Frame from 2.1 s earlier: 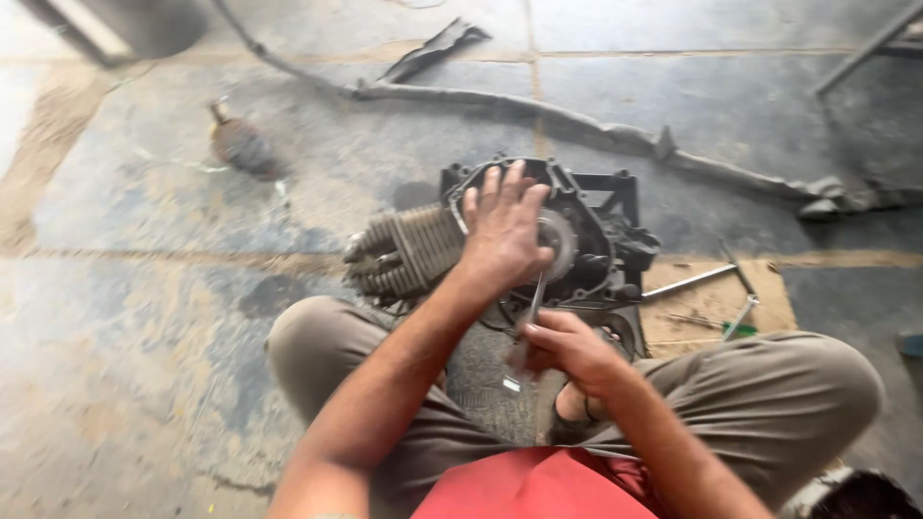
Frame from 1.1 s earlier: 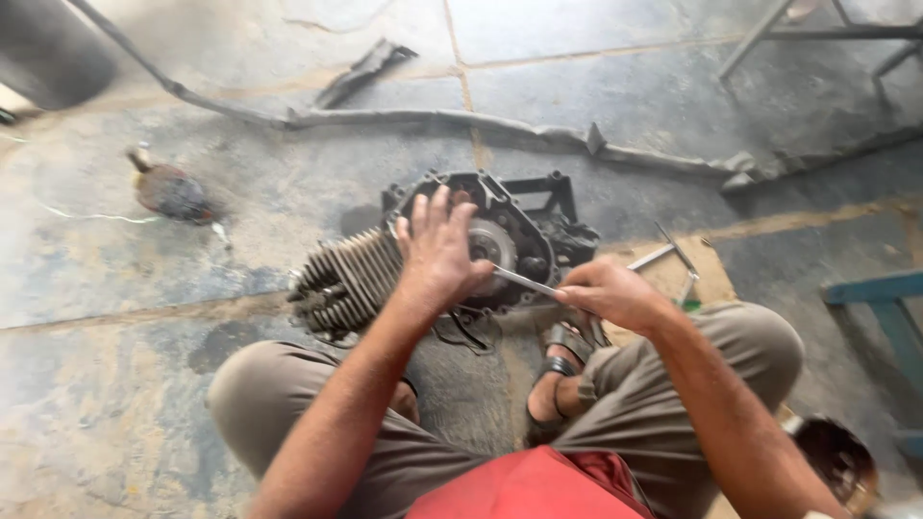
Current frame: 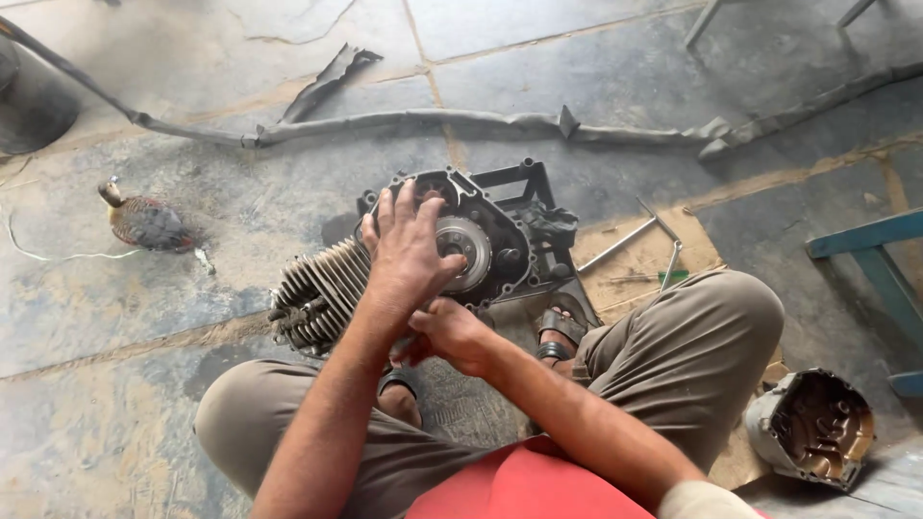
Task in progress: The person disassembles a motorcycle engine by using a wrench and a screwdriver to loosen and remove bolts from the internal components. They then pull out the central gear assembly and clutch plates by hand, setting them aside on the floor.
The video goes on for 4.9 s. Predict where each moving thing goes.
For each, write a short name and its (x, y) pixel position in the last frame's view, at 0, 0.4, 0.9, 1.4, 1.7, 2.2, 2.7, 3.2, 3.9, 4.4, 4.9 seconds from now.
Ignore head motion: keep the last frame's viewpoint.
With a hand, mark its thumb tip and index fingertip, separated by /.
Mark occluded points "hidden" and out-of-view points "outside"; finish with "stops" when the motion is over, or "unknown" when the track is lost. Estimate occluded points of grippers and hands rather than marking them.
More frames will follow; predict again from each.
silver metal wrench: (418, 329) (475, 320) (536, 277) (369, 297) (427, 325) (520, 287) (470, 318) (442, 320) (525, 277) (510, 290) (382, 295)
left hand: (461, 267)/(436, 201) (458, 259)/(429, 200) (451, 254)/(429, 200) (440, 255)/(431, 199) (453, 255)/(433, 204) (457, 255)/(433, 208) (448, 252)/(437, 198) (450, 248)/(435, 202) stops
right hand: (407, 315)/(394, 325) (469, 325)/(463, 334) (533, 275)/(536, 291) (376, 286)/(362, 289) (418, 328)/(410, 340) (534, 296)/(522, 301) (467, 329)/(457, 336) (435, 325)/(426, 334) (549, 292)/(538, 277) (528, 309)/(520, 292) (395, 288)/(385, 293)

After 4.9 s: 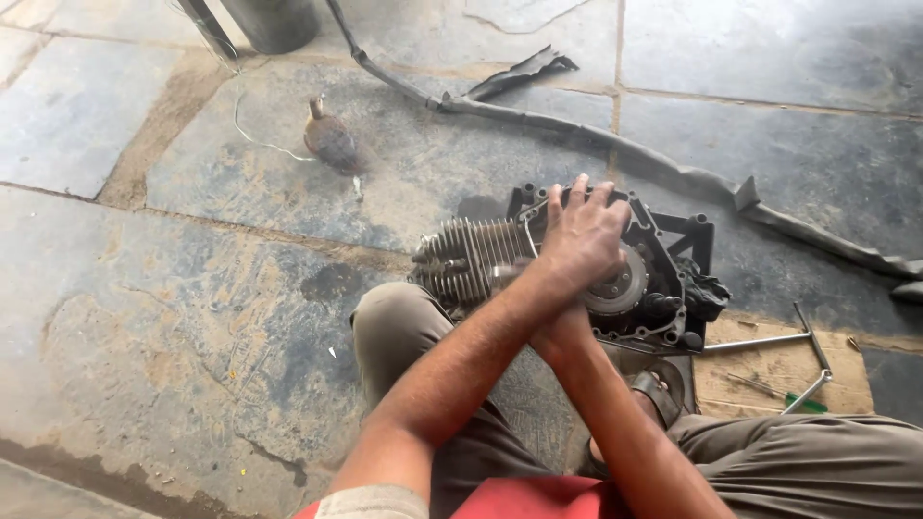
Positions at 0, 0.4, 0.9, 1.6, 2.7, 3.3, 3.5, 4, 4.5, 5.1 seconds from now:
silver metal wrench: (522, 271) (547, 318) (658, 312) (586, 325) hidden hidden hidden hidden (530, 319) (635, 301)
left hand: (614, 251)/(618, 219) (595, 249)/(594, 241) (601, 250)/(598, 253) (580, 258)/(581, 254) (596, 280)/(595, 267) (589, 287)/(594, 279) (582, 291)/(591, 276) (585, 295)/(592, 274) (532, 274)/(545, 256) (581, 238)/(570, 209)
right hand: (541, 269)/(523, 271) (541, 321)/(526, 317) (673, 326)/(659, 317) (581, 335)/(567, 336) (524, 301)/(512, 298) (519, 303)/(508, 301) (527, 309)/(515, 307) (526, 315)/(514, 313) (521, 320)/(509, 319) (649, 314)/(632, 309)

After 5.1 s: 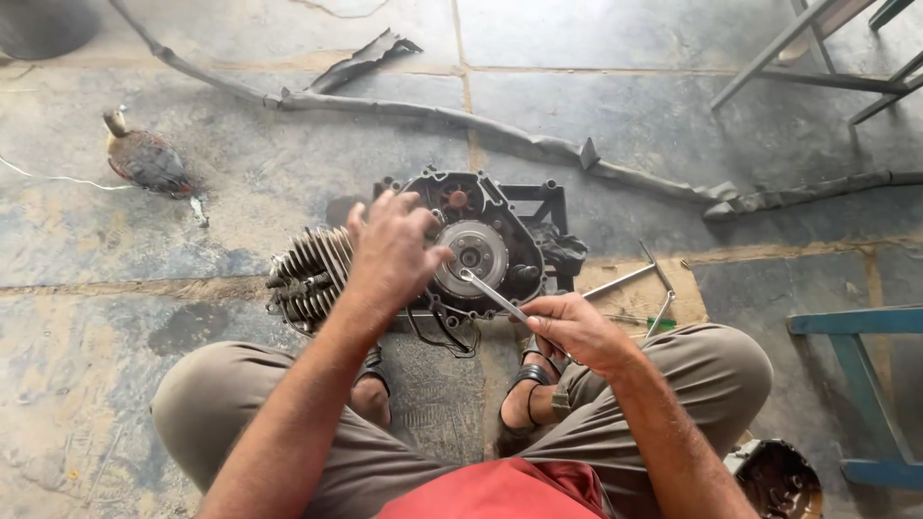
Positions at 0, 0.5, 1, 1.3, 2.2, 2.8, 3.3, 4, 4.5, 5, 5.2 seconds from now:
silver metal wrench: (515, 310) (555, 339) (446, 364) (399, 330) (558, 340) (489, 350) (588, 323) (558, 338) (429, 297) (555, 330) (579, 325)
left hand: (448, 259)/(434, 231) (504, 302)/(492, 257) (495, 306)/(493, 254) (498, 304)/(495, 255) (524, 299)/(517, 249) (528, 296)/(515, 246) (524, 286)/(512, 239) (525, 288)/(519, 245) (526, 289)/(525, 249) (528, 275)/(521, 250) (527, 278)/(520, 253)
right hand: (528, 321)/(514, 318) (564, 346)/(551, 352) (447, 350)/(432, 350) (420, 315)/(404, 311) (564, 354)/(557, 364) (479, 352)/(465, 363) (590, 326)/(583, 330) (561, 351)/(552, 358) (461, 289)/(436, 286) (558, 341)/(542, 344) (585, 336)/(571, 330)

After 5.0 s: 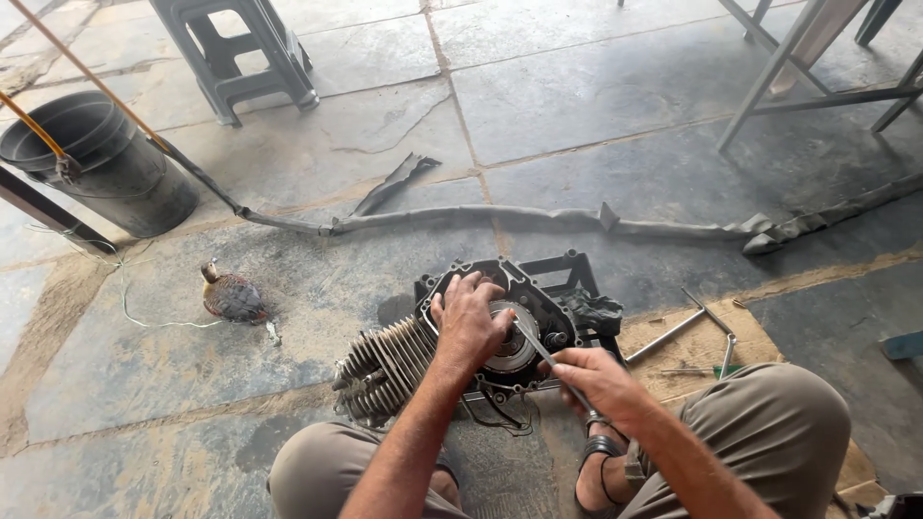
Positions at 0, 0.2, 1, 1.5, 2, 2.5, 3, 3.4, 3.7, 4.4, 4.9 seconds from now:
silver metal wrench: (551, 362) (571, 352) (432, 388) (549, 355) (458, 392) (515, 372) (483, 381) (413, 382) (514, 370) (551, 347) (403, 373)
left hand: (512, 317)/(502, 296) (512, 319)/(502, 298) (511, 330)/(518, 326) (501, 309)/(495, 310) (508, 319)/(503, 314) (487, 313)/(482, 314) (487, 317)/(485, 314) (485, 327)/(489, 325) (480, 322)/(475, 318) (484, 329)/(479, 327) (492, 339)/(488, 334)
right hand: (555, 371)/(543, 378) (577, 361)/(565, 358) (444, 355)/(430, 362) (561, 365)/(549, 366) (447, 368)/(437, 371) (527, 392)/(512, 393) (476, 401)/(469, 412) (414, 379)/(404, 390) (531, 395)/(516, 395) (566, 354)/(559, 356) (414, 380)/(407, 386)

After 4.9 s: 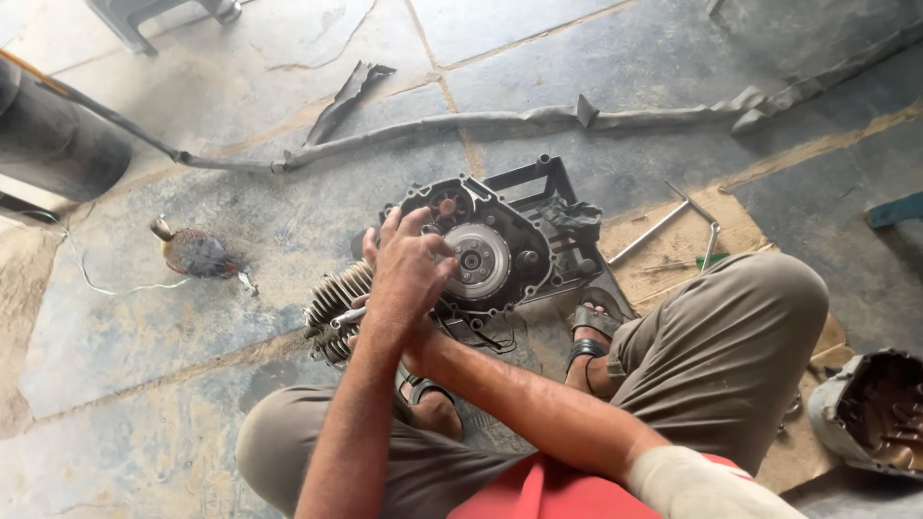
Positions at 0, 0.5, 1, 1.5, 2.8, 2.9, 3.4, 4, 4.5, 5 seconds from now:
silver metal wrench: (369, 308) (515, 313) (492, 313) (434, 329) (463, 313) (490, 298) (522, 280) (471, 311) (516, 275) (385, 281)
left hand: (458, 267)/(454, 261) (465, 270)/(460, 271) (459, 270)/(455, 266) (465, 267)/(466, 267) (455, 247)/(453, 242) (457, 245)/(451, 242) (469, 245)/(460, 244) (468, 244)/(462, 234) (459, 235)/(455, 235) (460, 241)/(467, 242)
right hand: (382, 314)/(375, 320) (527, 330)/(512, 326) (498, 327)/(500, 336) (427, 328)/(419, 336) (457, 321)/(448, 326) (492, 310)/(481, 316) (528, 289)/(526, 304) (466, 317)/(457, 326) (524, 283)/(522, 296) (386, 280)/(376, 284)

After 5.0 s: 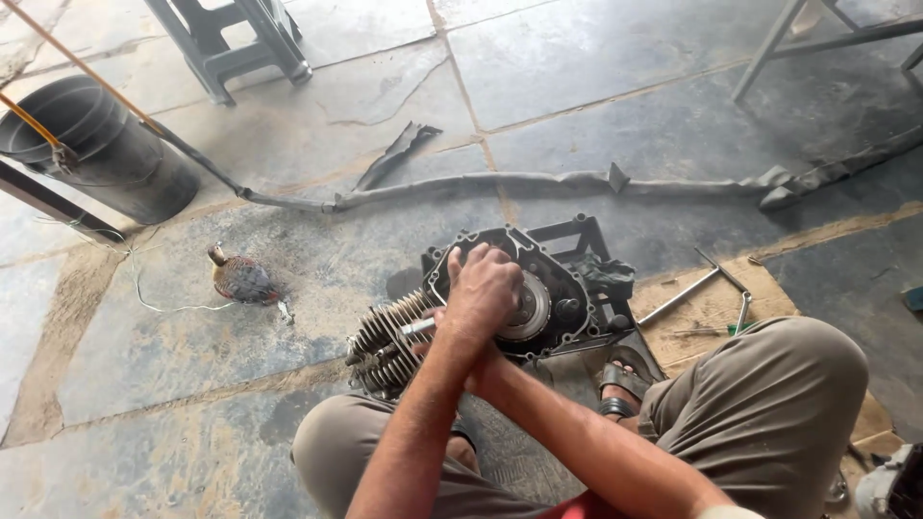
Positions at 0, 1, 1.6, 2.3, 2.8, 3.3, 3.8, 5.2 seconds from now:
silver metal wrench: (438, 321) (487, 369) (546, 316) (534, 354) (438, 278) (551, 341) (576, 319) (562, 320)
left hand: (511, 288)/(518, 290) (532, 304)/(522, 292) (497, 269)/(501, 269) (517, 285)/(513, 284) (504, 286)/(514, 288) (523, 282)/(517, 281) (522, 283)/(515, 280) (509, 282)/(502, 280)
right hand: (440, 320)/(430, 324) (474, 356)/(465, 361) (550, 329)/(538, 342) (532, 358)/(526, 373) (443, 275)/(420, 277) (555, 356)/(544, 362) (592, 325)/(580, 322) (579, 332)/(568, 334)

